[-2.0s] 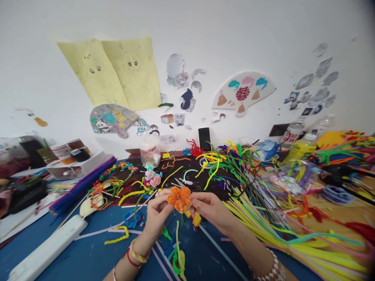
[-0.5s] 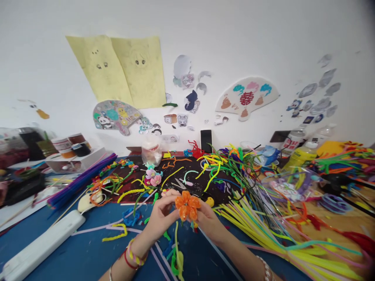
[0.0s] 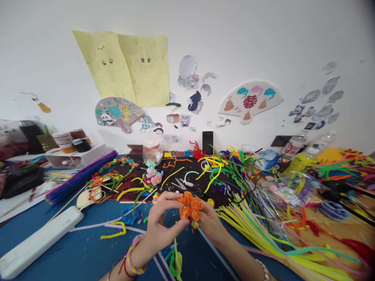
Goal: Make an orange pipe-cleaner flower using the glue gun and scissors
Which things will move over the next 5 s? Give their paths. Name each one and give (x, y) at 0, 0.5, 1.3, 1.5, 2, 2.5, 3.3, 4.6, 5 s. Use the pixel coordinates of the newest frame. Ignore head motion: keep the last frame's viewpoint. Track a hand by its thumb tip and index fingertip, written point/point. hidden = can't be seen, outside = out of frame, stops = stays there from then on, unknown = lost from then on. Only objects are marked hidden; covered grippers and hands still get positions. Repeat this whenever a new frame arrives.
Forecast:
orange pipe-cleaner flower with teal stem: (191, 206) (193, 207) (194, 212) (194, 213) (194, 214) (192, 221) (194, 222) (182, 218) (187, 209)
left hand: (186, 220)/(184, 207) (182, 217)/(187, 209) (185, 224)/(183, 206) (186, 227)/(184, 211) (186, 227)/(184, 215) (186, 244)/(187, 204) (188, 246)/(189, 208) (185, 222)/(190, 204) (188, 223)/(187, 194)
right hand: (189, 209)/(184, 207) (193, 209)/(187, 212) (194, 218)/(182, 207) (195, 218)/(182, 212) (193, 217)/(183, 218) (192, 227)/(189, 227) (191, 229)/(187, 226) (185, 219)/(181, 216) (186, 217)/(182, 209)

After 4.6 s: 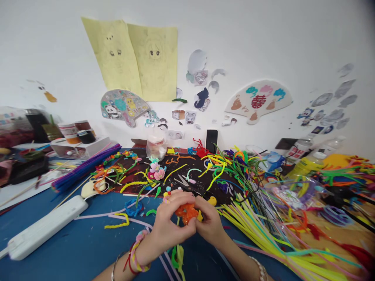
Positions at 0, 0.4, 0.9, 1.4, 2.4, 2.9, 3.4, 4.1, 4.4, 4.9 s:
orange pipe-cleaner flower with teal stem: (187, 213) (192, 205) (194, 205) (196, 207) (194, 210) (197, 208) (200, 209) (194, 210) (195, 208) (189, 220)
left hand: (190, 217)/(196, 200) (193, 218)/(194, 190) (194, 218)/(194, 192) (199, 226)/(191, 188) (193, 222)/(193, 195) (194, 219)/(198, 198) (193, 223)/(198, 200) (191, 223)/(193, 196) (196, 227)/(193, 197) (192, 231)/(200, 207)
right hand: (190, 214)/(186, 211) (192, 212)/(187, 204) (196, 214)/(187, 198) (194, 215)/(192, 205) (195, 217)/(192, 208) (196, 214)/(192, 201) (200, 214)/(195, 201) (196, 213)/(193, 221) (201, 210)/(188, 211) (192, 226)/(180, 221)

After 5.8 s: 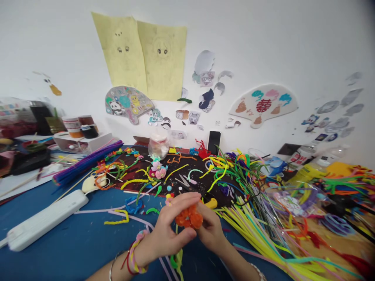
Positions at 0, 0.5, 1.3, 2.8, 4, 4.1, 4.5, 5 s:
orange pipe-cleaner flower with teal stem: (189, 217) (188, 220) (190, 214) (199, 207) stops
left hand: (196, 237)/(197, 201) (196, 222)/(201, 206) (194, 225)/(192, 196) (187, 211)/(195, 211) (185, 211)/(198, 207) (185, 211)/(198, 208) (184, 212)/(198, 209) (184, 211)/(198, 206)
right hand: (192, 223)/(182, 216) (191, 224)/(182, 220) (192, 221)/(184, 212) (198, 214)/(191, 203) (198, 214)/(193, 217) stops

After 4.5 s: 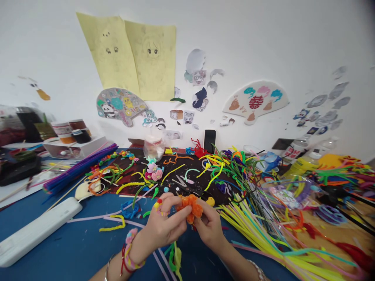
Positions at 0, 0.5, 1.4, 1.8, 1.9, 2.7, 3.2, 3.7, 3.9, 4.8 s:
orange pipe-cleaner flower with teal stem: (192, 208) (192, 208) (193, 200) (189, 199) (188, 198) (184, 196) (176, 200) (183, 209) (183, 208) (189, 218)
left hand: (180, 213)/(193, 209) (180, 213)/(193, 206) (189, 209)/(191, 191) (190, 201)/(190, 192) (191, 200)/(193, 201) (187, 198)/(192, 206) (180, 208)/(186, 197) (186, 214)/(191, 211) (184, 213)/(192, 208) (188, 216)/(186, 235)
right hand: (192, 215)/(189, 219) (192, 215)/(188, 217) (195, 200)/(193, 208) (193, 198)/(190, 209) (193, 198)/(189, 209) (182, 212)/(184, 229) (198, 204)/(192, 193) (194, 219)/(188, 202) (194, 219)/(188, 201) (199, 228)/(187, 206)

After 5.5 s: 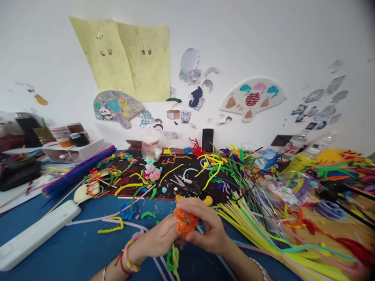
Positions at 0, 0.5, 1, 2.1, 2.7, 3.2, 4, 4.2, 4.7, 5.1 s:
orange pipe-cleaner flower with teal stem: (186, 222) (190, 223) (197, 218) (184, 205) (182, 203) (183, 204) (180, 207) (180, 208) (176, 199) (170, 195)
left hand: (183, 223)/(186, 241) (189, 227)/(188, 229) (188, 224)/(191, 221) (184, 213)/(179, 198) (182, 212)/(177, 202) (185, 216)/(178, 198) (180, 212)/(182, 219) (179, 212)/(182, 221) (181, 205)/(183, 213) (179, 202)/(181, 194)
right hand: (188, 244)/(181, 207) (182, 246)/(182, 210) (187, 225)/(187, 206) (192, 204)/(184, 187) (185, 210)/(180, 191) (186, 213)/(186, 187) (182, 222)/(181, 194) (181, 222)/(180, 197) (188, 209)/(185, 185) (180, 212)/(174, 217)

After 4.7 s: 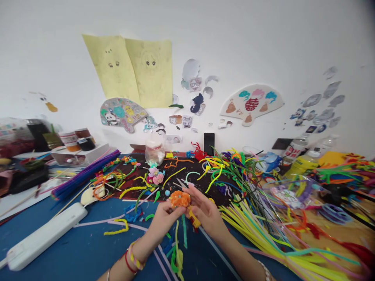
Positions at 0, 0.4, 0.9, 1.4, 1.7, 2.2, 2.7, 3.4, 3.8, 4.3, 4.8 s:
orange pipe-cleaner flower with teal stem: (180, 201) (174, 197) (170, 212) (177, 212) (174, 208) (154, 194) (167, 221) (165, 224) (167, 226) (169, 223) (169, 235)
yellow hot glue gun: (195, 216) (195, 216) (195, 216) (195, 216) (195, 216) (191, 214) (187, 212) stops
left hand: (185, 206)/(186, 214) (183, 204)/(185, 196) (171, 195)/(180, 195) (178, 199)/(188, 203) (175, 198)/(183, 198) (155, 183)/(162, 185) (169, 205)/(175, 214) (169, 207)/(175, 217) (170, 208)/(175, 216) (168, 206)/(176, 212) unknown
right hand: (192, 209)/(189, 187) (184, 213)/(179, 218) (188, 208)/(179, 202) (191, 208)/(182, 204) (198, 207)/(187, 199) (212, 217)/(195, 204) (179, 227)/(171, 215) (179, 237)/(167, 230) (178, 234)/(169, 230) (177, 226)/(172, 223) (176, 234)/(171, 230)

